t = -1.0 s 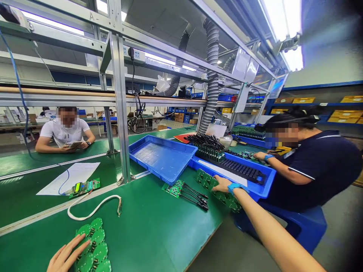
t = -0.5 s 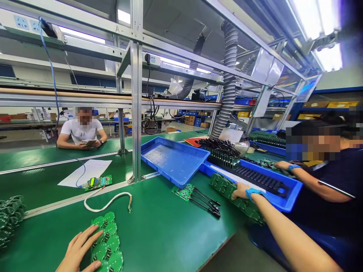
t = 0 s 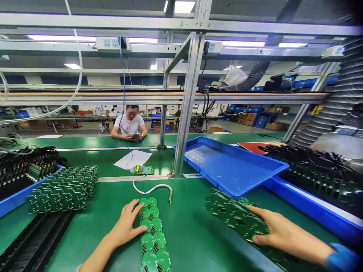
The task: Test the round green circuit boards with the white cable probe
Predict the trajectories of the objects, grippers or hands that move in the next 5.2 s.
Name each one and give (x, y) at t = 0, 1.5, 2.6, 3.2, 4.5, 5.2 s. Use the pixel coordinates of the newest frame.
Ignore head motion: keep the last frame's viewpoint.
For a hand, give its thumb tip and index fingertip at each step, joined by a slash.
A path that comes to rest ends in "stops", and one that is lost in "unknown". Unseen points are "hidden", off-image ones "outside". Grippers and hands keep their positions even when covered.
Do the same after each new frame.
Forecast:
stack of round green circuit board panels: (153, 236) (163, 248) (214, 233) (216, 226) (208, 238) (209, 241)
stack of round green circuit board panels: (244, 223) (208, 222) hidden hidden hidden hidden
left hand: (145, 227)/(145, 205) (154, 215)/(150, 216) (186, 221)/(181, 190) (189, 219)/(183, 194) (184, 246)/(164, 197) (183, 246)/(168, 201)
right hand: (254, 235)/(239, 206) (207, 226)/(200, 200) (205, 216)/(200, 202) unknown

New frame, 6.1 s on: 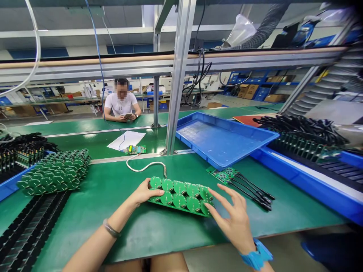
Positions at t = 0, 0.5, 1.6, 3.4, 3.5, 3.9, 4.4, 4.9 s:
stack of round green circuit board panels: (180, 196) (180, 196) (186, 197) (169, 200) (169, 199) (149, 202) (147, 198) (147, 197)
left hand: (164, 192)/(158, 184) (164, 193)/(159, 183) (163, 194)/(157, 185) (151, 206)/(146, 176) (150, 202)/(144, 174) unknown
right hand: (208, 201)/(207, 190) (195, 200)/(193, 195) (155, 195)/(155, 184) (177, 208)/(172, 187) (175, 208)/(171, 189) (146, 201)/(149, 204) (139, 194)/(141, 201) (142, 195)/(143, 192)

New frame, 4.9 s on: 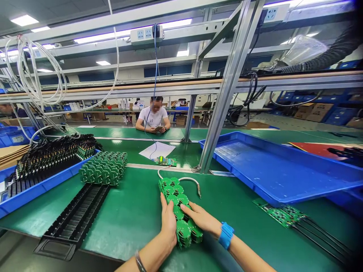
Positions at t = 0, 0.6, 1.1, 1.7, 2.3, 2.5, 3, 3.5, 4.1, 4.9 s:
stack of round green circuit board panels: (179, 210) (178, 212) (177, 213) (175, 198) stops
white cable probe: (181, 179) (181, 179) (181, 179) (173, 170) (161, 165) (159, 166) (158, 166) (158, 166) (158, 166) (159, 163)
left hand: (171, 199)/(161, 193) (168, 200)/(160, 193) (171, 200)/(162, 192) (180, 215)/(186, 205) (177, 209)/(185, 206) (176, 209)/(184, 206) (176, 210)/(184, 207) (175, 208)/(183, 208) (171, 204)/(173, 197) (172, 206)/(163, 181)
right hand: (177, 205)/(176, 203) (181, 206)/(182, 192) (185, 201)/(184, 189) (188, 177)/(191, 178) (167, 172)/(168, 171) (167, 173)/(167, 172) (167, 175)/(165, 174) (167, 175)/(166, 175) (166, 174)/(165, 174) (167, 173)/(164, 173)

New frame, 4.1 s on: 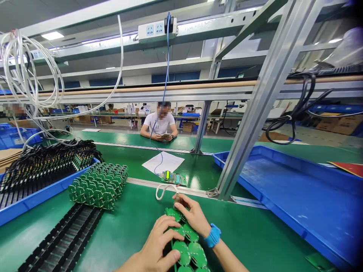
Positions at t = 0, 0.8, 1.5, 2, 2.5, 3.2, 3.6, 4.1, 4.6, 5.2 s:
left hand: (181, 255)/(184, 240) (182, 252)/(170, 209) unknown
right hand: (175, 201)/(172, 199) (176, 200)/(171, 198) (177, 202)/(175, 198) (178, 202)/(175, 198) (180, 202)/(178, 199) (183, 215)/(182, 214) (183, 217)/(181, 214) stops

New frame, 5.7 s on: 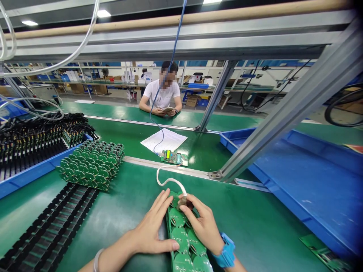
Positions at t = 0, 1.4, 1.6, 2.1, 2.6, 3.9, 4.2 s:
white cable probe: (168, 180) (171, 183) (170, 187) stops
right hand: (181, 204)/(178, 199) (185, 209)/(183, 207) (185, 218)/(183, 216) (186, 221)/(184, 218) stops

